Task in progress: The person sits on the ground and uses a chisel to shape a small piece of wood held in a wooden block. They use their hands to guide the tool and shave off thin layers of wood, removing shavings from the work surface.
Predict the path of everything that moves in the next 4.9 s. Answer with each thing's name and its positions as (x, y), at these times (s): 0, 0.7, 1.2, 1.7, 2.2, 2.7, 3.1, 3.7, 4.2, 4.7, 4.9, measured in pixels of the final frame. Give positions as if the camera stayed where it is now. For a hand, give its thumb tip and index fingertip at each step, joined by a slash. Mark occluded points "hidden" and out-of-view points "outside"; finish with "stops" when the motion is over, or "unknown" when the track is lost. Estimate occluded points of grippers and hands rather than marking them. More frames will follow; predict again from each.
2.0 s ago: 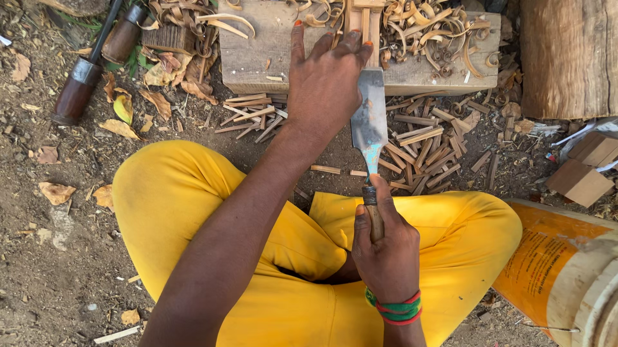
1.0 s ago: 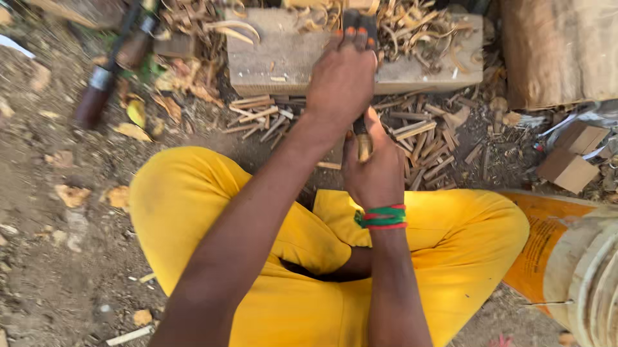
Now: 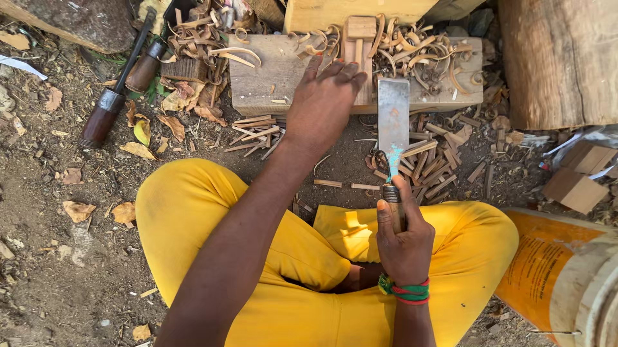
wide flat chisel with wooden handle: (393, 156) (385, 157) (383, 161) (371, 165) (370, 161) (371, 160) (373, 157) (362, 144) (357, 106) (406, 134) (392, 115)
left hand: (334, 99)/(360, 78) (353, 95)/(358, 80) (336, 89)/(359, 78) (328, 97)/(357, 74) (335, 94)/(359, 73) (336, 100)/(357, 73) (337, 96)/(358, 69) (404, 150)/(436, 138) (393, 101)/(424, 97) (347, 84)/(359, 68) (339, 90)/(358, 76)
right hand: (379, 204)/(394, 179) (371, 207)/(389, 173) (371, 211)/(385, 181) (363, 212)/(376, 185) (362, 211)/(375, 185) (366, 207)/(375, 184) (369, 203)/(377, 181) (357, 195)/(360, 183) (347, 150)/(361, 134) (391, 181)/(409, 154) (384, 160)/(399, 133)

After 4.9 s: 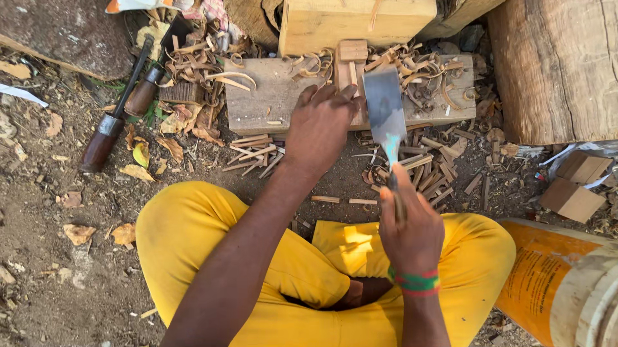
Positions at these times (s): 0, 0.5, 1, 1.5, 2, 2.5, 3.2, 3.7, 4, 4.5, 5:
wide flat chisel with wooden handle: (391, 145) (411, 175) (384, 180) (371, 187) (369, 184) (370, 182) (370, 183) (370, 182) (370, 183) (367, 184) (363, 158)
left hand: (337, 118)/(356, 103) (350, 113)/(351, 103) (343, 113)/(354, 102) (329, 114)/(354, 100) (332, 114)/(354, 99) (333, 119)/(353, 98) (335, 118)/(355, 98) (336, 122)/(355, 99) (334, 121)/(354, 98) (387, 169)/(418, 152) (398, 150)/(426, 148)
right hand: (384, 189)/(398, 163) (399, 221)/(414, 194) (377, 231)/(392, 201) (365, 237)/(377, 210) (364, 233)/(378, 206) (363, 233)/(377, 205) (363, 233)/(376, 205) (364, 234)/(377, 206) (364, 234)/(376, 205) (363, 234)/(376, 201) (356, 209)/(366, 179)

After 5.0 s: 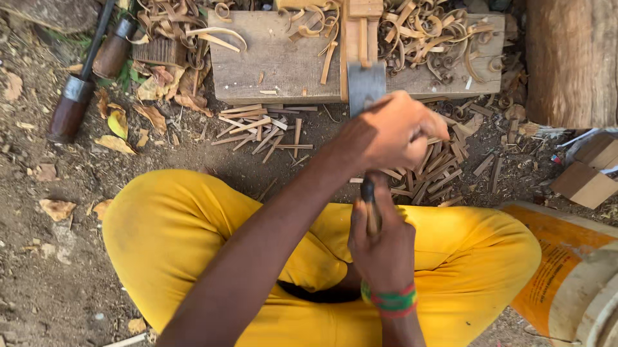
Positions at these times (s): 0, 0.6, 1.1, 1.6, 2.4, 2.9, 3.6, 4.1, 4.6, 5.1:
wide flat chisel with wooden handle: (369, 147) (365, 115) (392, 176) (380, 169) (370, 144) (363, 114) (394, 168) (394, 169) (381, 171) (375, 167)
left hand: (409, 138)/(440, 136) (342, 116)/(372, 108) (338, 88)/(366, 62) (340, 81)/(368, 67) (364, 129)/(362, 122) (337, 97)/(356, 62) (352, 86)/(361, 73) (351, 87)/(361, 72) (333, 83)/(365, 66) (332, 86)/(363, 64)
right hand: (359, 204)/(372, 171) (358, 175)/(367, 146) (380, 229)/(398, 202) (372, 224)/(387, 196) (358, 201)/(372, 168) (354, 165)/(364, 130) (376, 221)/(394, 191) (377, 223)/(395, 192) (370, 223)/(386, 194) (365, 219)/(382, 189)

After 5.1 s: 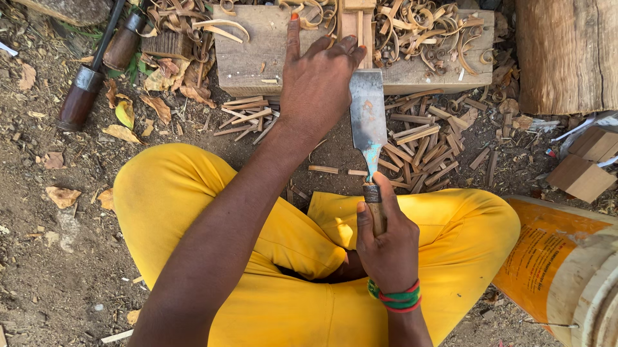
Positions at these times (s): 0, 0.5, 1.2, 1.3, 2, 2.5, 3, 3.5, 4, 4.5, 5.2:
wide flat chisel with wooden handle: (371, 150) (365, 134) (412, 126) (424, 131) (384, 157) (385, 159) (379, 155) (374, 142) (359, 110) (415, 136) (387, 147)
thin wood strip: (360, 36) (358, 38) (358, 38) (358, 38) (362, 42) (364, 40) (362, 41) (359, 45) (359, 45) (359, 45) (355, 16)
left hand: (329, 76)/(359, 53) (362, 127)/(359, 120) (331, 46)/(348, 23) (336, 49)/(353, 31) (336, 83)/(359, 59) (335, 81)/(369, 56) (352, 80)/(373, 45) (361, 102)/(375, 82) (358, 82)/(368, 53) (338, 72)/(364, 51) (351, 33)/outside
right hand: (361, 203)/(377, 172) (353, 193)/(372, 157) (386, 167)/(404, 138) (394, 180)/(417, 151) (370, 209)/(389, 178) (372, 210)/(390, 183) (369, 207)/(386, 179) (360, 197)/(376, 158) (350, 168)/(368, 128) (391, 180)/(409, 152) (372, 201)/(388, 172)

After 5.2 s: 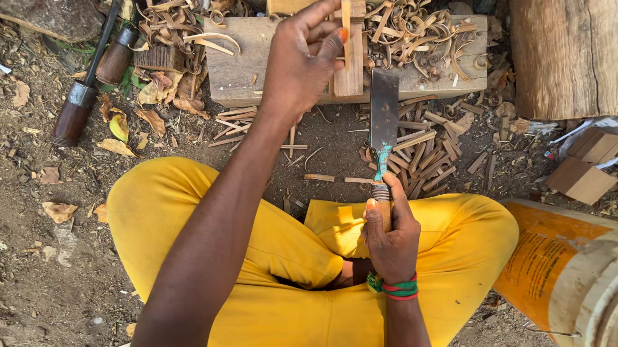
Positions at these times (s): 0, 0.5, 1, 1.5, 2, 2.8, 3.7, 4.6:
wide flat chisel with wooden handle: (382, 149) (379, 150) (383, 150) (385, 151) (384, 150) (374, 151) (359, 156) (361, 157)
thin wood strip: (346, 19) (349, 26) (365, 45) (348, 48) stops
left hand: (343, 37)/outside (349, 31)/(353, 2) (352, 58)/(366, 39) (334, 87)/(343, 74) (322, 85)/(345, 55) (319, 81)/(346, 58) (324, 84)/(345, 57) (327, 83)/(345, 58)
right hand: (368, 204)/(384, 174) (365, 204)/(380, 175) (370, 203)/(384, 174) (373, 204)/(386, 175) (373, 202)/(386, 174) (363, 205)/(379, 176) (354, 209)/(367, 183) (354, 209)/(367, 183)

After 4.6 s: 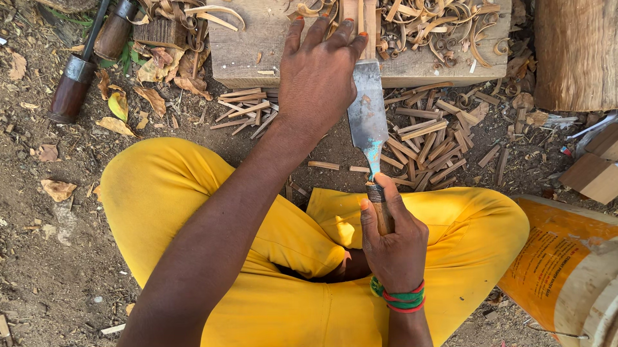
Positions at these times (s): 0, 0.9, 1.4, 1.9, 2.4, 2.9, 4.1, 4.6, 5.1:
wide flat chisel with wooden handle: (372, 147) (380, 143) (373, 144) (366, 138) (357, 95) (356, 88) (377, 135) (368, 120) (375, 90)
thin wood strip: (361, 24) (358, 21) (358, 25) (357, 6) (357, 6) hidden (357, 18) (355, 20) hidden
left hand: (339, 66)/(359, 38) (339, 59)/(358, 36) (345, 50)/(359, 35) (413, 129)/(436, 121) (419, 91)/(436, 80) (331, 76)/(356, 67) (336, 53)/(360, 25) (355, 105)/(362, 77) (354, 63)/(370, 30)
right hand: (363, 201)/(378, 174) (377, 195)/(388, 168) (366, 194)/(377, 166) (353, 188)/(369, 159) (343, 149)/(353, 129) (349, 147)/(360, 121) (369, 188)/(381, 158) (356, 171)/(370, 140) (370, 142)/(381, 112)

